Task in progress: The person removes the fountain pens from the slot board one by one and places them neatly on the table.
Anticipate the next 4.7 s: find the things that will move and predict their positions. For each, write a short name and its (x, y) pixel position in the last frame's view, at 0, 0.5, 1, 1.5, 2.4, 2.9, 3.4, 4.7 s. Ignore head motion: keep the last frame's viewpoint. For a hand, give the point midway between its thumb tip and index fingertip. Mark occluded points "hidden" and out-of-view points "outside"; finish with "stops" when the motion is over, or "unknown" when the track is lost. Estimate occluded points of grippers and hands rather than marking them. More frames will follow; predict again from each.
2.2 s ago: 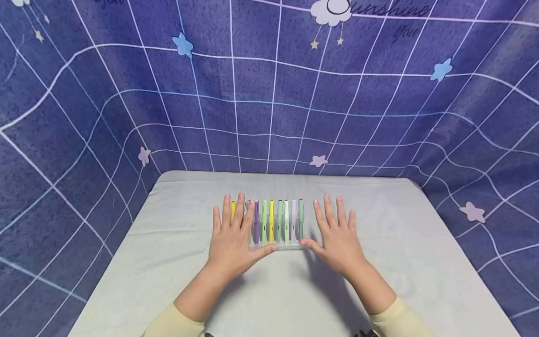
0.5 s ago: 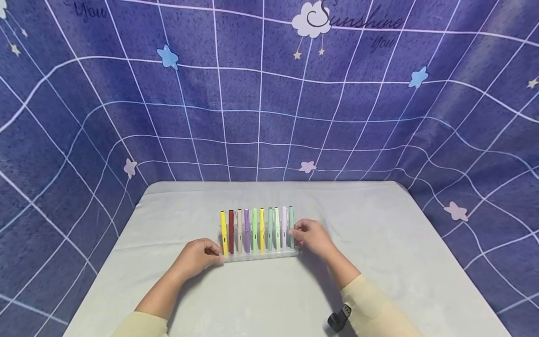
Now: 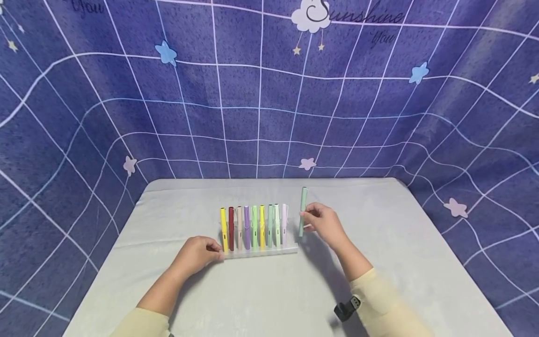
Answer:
gray-teal fountain pen: (303, 213) (302, 236) (300, 241) stops
pale lilac fountain pen: (285, 225) (285, 225) (285, 225) (285, 225) (293, 219) (307, 229) (306, 240) hidden
right hand: (296, 215) (297, 237) (295, 241) (291, 228) (287, 221) (302, 232) (302, 241) (271, 233)

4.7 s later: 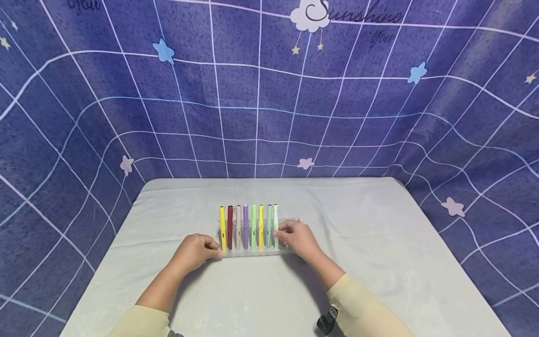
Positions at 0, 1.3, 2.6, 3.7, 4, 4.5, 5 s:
pale mint fountain pen: (275, 226) (313, 227) (320, 239) stops
seafoam green fountain pen: (269, 226) (269, 226) (269, 226) (269, 227) (271, 226) (281, 229) (295, 230)
right hand: (270, 233) (306, 229) (303, 228) (262, 235) (262, 234) (273, 233) (288, 233)

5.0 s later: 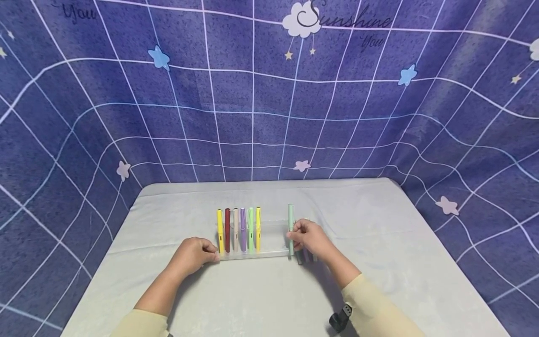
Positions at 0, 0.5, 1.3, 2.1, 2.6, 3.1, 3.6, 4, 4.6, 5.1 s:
seafoam green fountain pen: (291, 230) (313, 227) (315, 239) stops
yellow fountain pen: (259, 228) (259, 228) (259, 228) (259, 228) (258, 228) (260, 228) (273, 230) (286, 230) (315, 225) (319, 241)
right hand: (285, 234) (306, 232) (309, 242) (269, 231) (251, 236) (252, 234) (264, 235) (278, 235) (308, 225) (315, 238)

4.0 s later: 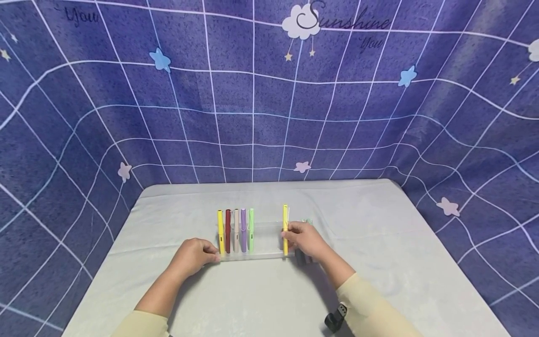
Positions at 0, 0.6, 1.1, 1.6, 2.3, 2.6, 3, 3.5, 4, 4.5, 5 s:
yellow fountain pen: (286, 229) (314, 225) (318, 241) (319, 241) (316, 237) stops
lime green fountain pen: (252, 230) (252, 230) (252, 230) (252, 230) (252, 230) (252, 230) (252, 230) (266, 228) (277, 232) (293, 228) (324, 229)
right hand: (278, 235) (308, 225) (315, 239) (313, 237) (268, 233) (248, 235) (245, 238) (256, 235) (272, 237) (288, 233) (319, 230)

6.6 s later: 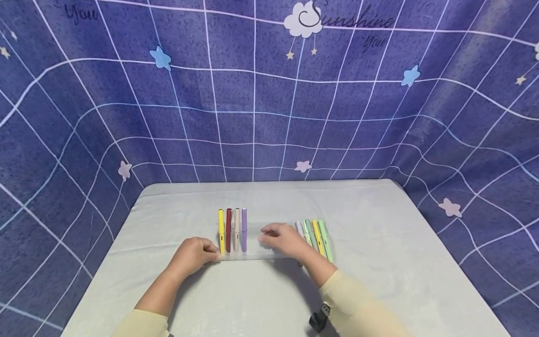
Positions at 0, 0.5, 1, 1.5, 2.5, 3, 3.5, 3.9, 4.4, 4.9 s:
purple fountain pen: (244, 229) (244, 230) (249, 227) (261, 233) (284, 231) (315, 224) (331, 239) (331, 241) (333, 245) (333, 245)
right hand: (255, 234) (238, 240) (242, 235) (255, 239) (278, 237) (308, 229) (325, 240) (326, 242) (306, 230) (248, 235)

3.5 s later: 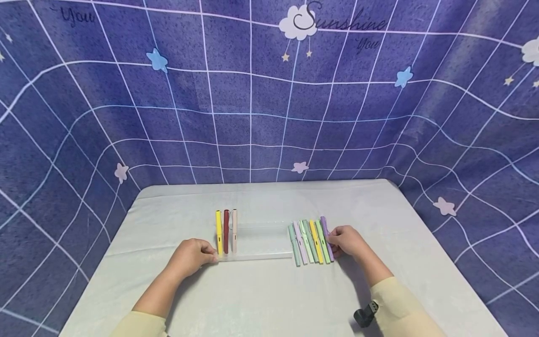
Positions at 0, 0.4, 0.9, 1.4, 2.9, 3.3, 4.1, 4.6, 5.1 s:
beige-pink fountain pen: (235, 230) (235, 230) (235, 230) (235, 230) (253, 235) (262, 234) (282, 231) (304, 228) (331, 230)
right hand: (322, 240) (323, 242) (304, 230) (246, 236) (246, 237) (256, 236) (276, 233) (298, 229) (326, 231)

